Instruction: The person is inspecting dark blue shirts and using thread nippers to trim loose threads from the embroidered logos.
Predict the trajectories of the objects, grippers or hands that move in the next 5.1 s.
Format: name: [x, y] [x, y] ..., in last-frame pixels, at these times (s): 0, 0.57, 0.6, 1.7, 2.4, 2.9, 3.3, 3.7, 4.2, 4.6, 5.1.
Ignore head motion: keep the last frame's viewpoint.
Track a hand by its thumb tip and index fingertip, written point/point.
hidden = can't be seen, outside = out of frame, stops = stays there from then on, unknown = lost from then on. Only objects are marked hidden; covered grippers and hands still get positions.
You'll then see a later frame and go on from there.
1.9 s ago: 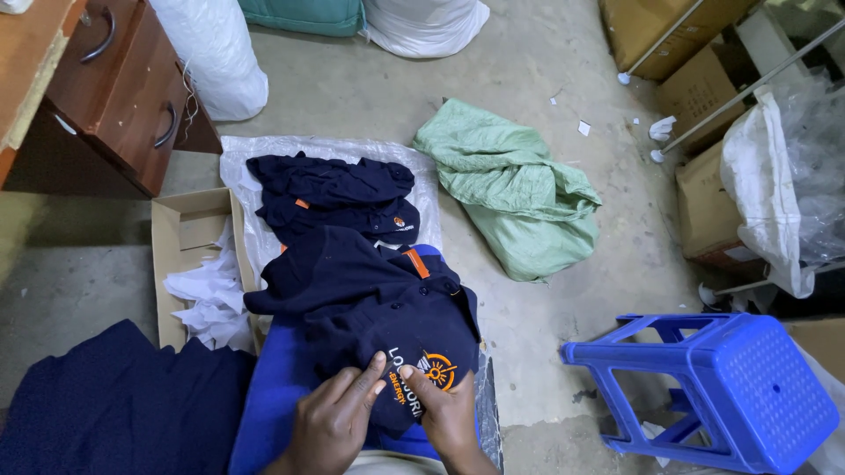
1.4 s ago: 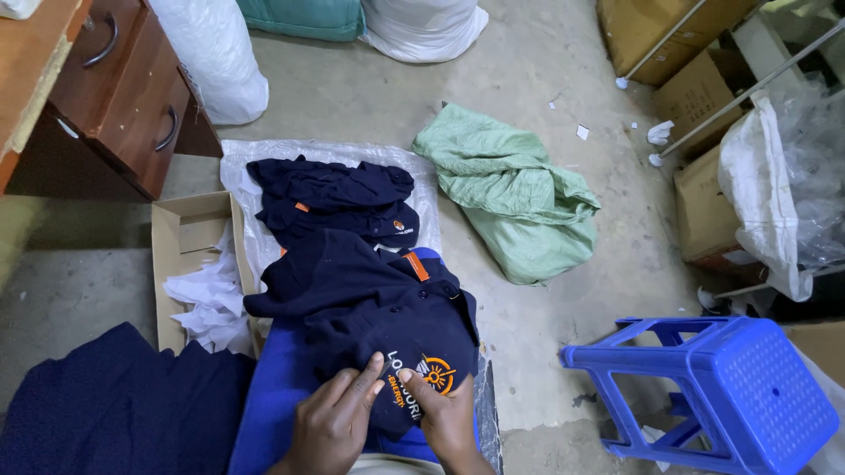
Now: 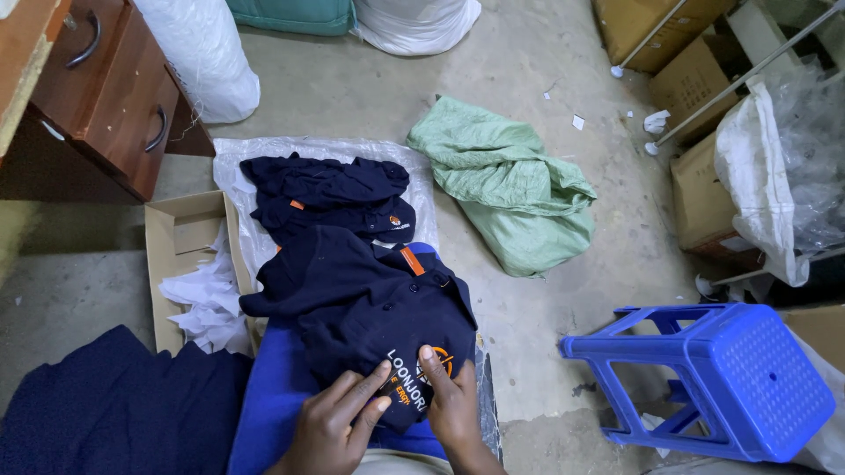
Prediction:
purple thread nippers: [378, 392] hidden hidden [384, 400] [383, 401] [378, 410] [382, 404] [378, 396] [374, 387] [371, 380] [376, 395]
left hand: [383, 401]/[387, 364] [383, 394]/[389, 365] [383, 394]/[390, 365] [394, 405]/[395, 370] [391, 405]/[395, 371] [391, 408]/[396, 373] [391, 407]/[396, 372] [395, 403]/[395, 373] [391, 398]/[394, 369] [383, 380]/[378, 347] [389, 396]/[385, 363]
right hand: [424, 346]/[412, 343] [425, 347]/[417, 351] [426, 348]/[418, 344] [426, 341]/[413, 341] [425, 344]/[415, 347] [425, 344]/[413, 347] [426, 345]/[418, 359] [423, 345]/[421, 369] [425, 345]/[414, 345] [406, 368]/[405, 348] [419, 348]/[413, 337]

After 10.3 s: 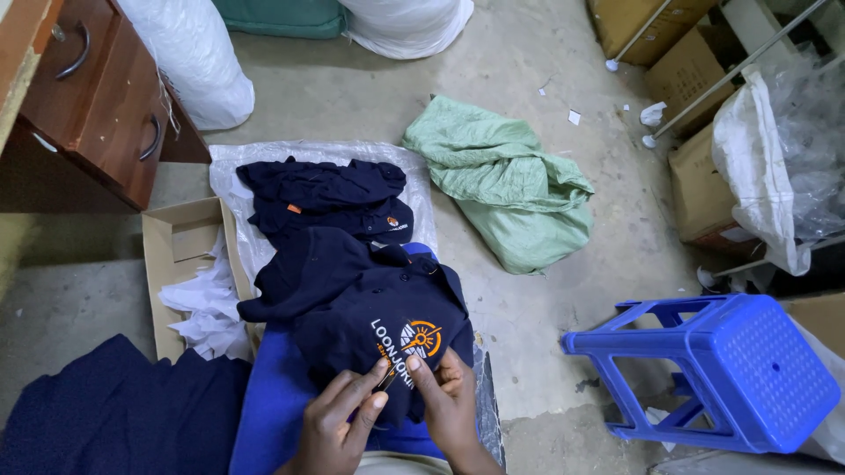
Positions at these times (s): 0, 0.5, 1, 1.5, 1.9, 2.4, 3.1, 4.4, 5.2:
purple thread nippers: [375, 392] [383, 395] [384, 394] [386, 392] hidden hidden [383, 406] [387, 399] [392, 401]
right hand: [411, 358]/[404, 346] [411, 355]/[412, 351] [412, 354]/[412, 352] [411, 355]/[411, 350] [413, 354]/[413, 353] [412, 355]/[412, 353] [420, 348]/[423, 373] [419, 349]/[412, 360] [421, 346]/[412, 360]

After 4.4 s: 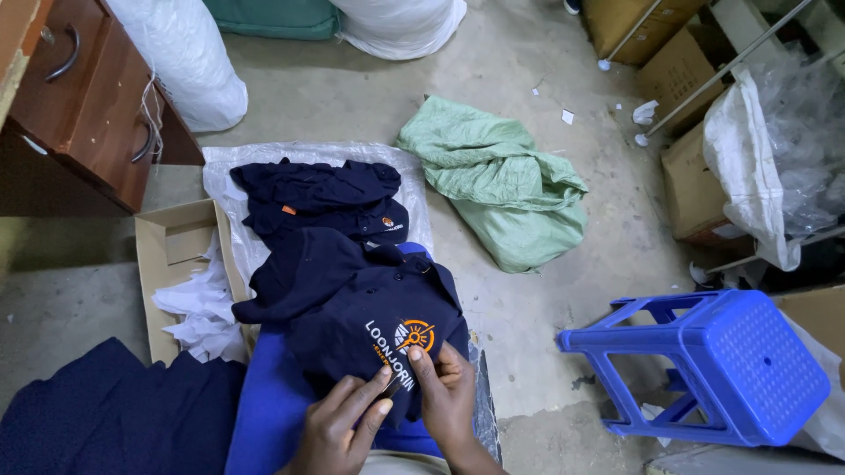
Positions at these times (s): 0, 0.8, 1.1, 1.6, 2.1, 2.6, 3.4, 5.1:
purple thread nippers: [382, 397] [387, 399] [389, 400] [391, 403] [394, 402] [394, 396] [397, 404] hidden
left hand: [385, 404]/[387, 371] [384, 395]/[387, 368] [391, 407]/[389, 377] [393, 408]/[394, 377] [396, 412]/[395, 378] [393, 407]/[392, 377] [398, 415]/[397, 383] [311, 302]/[305, 262]
right hand: [413, 347]/[406, 358] [415, 345]/[407, 359] [421, 339]/[434, 373] [427, 335]/[437, 370] [426, 337]/[429, 369] [426, 336]/[416, 356] [430, 335]/[425, 364] [395, 388]/[384, 358]

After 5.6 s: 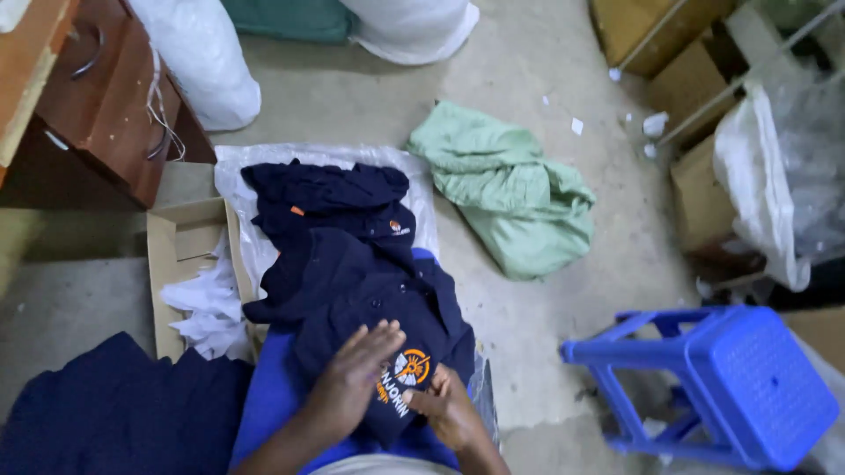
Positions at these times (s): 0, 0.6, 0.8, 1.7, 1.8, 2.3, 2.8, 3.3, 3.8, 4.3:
left hand: [372, 360]/[397, 335] [344, 362]/[366, 350] [362, 413]/[386, 390] [365, 400]/[367, 365] [365, 401]/[369, 367] [366, 403]/[372, 368] [366, 403]/[374, 368] [367, 403]/[374, 369] [368, 398]/[376, 370] [370, 397]/[376, 369]
right hand: [398, 392]/[395, 364] [408, 358]/[421, 389] [400, 358]/[424, 387] [399, 362]/[400, 338] [401, 364]/[403, 340] [398, 365]/[397, 343] [404, 365]/[404, 341] [403, 366]/[401, 343] [404, 368]/[406, 344] [407, 368]/[409, 344]

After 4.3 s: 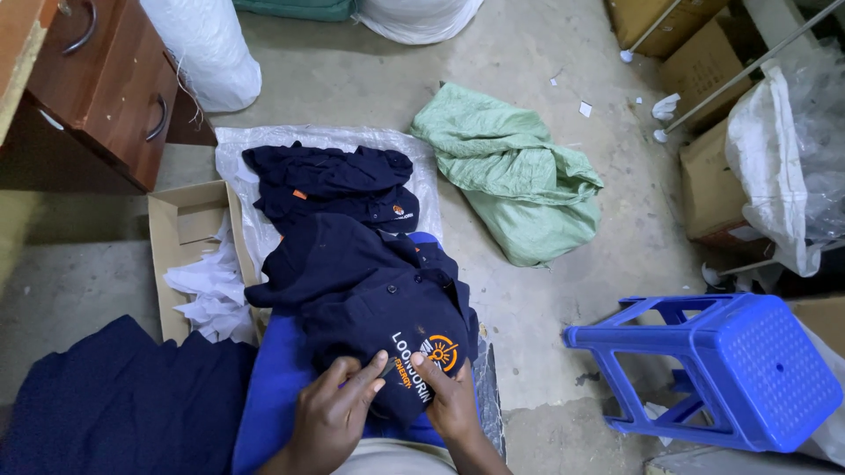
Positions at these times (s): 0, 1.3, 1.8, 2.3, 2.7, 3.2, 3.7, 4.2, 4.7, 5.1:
navy polo shirt with embroidered logo: [374, 306] [367, 395] [358, 401] [351, 407] [367, 458] hidden hidden hidden hidden hidden
navy polo shirt with embroidered logo: [342, 202] [342, 202] [295, 225] [323, 268] [360, 349] [374, 342] [375, 342] [361, 322] stops
purple thread nippers: [376, 376] [342, 392] [342, 246] [315, 263] [258, 379] [299, 355] [327, 339] [376, 359] [386, 354] [369, 355]
left hand: [376, 384]/[381, 356] [359, 414]/[379, 423] [353, 252]/[368, 240] [324, 256]/[333, 263] [292, 371]/[318, 377] [340, 299]/[366, 254] [336, 319]/[357, 302] [391, 363]/[394, 324] [390, 362]/[398, 336] [392, 372]/[386, 330]
right hand: [413, 354]/[415, 330] [375, 397]/[375, 368] unknown

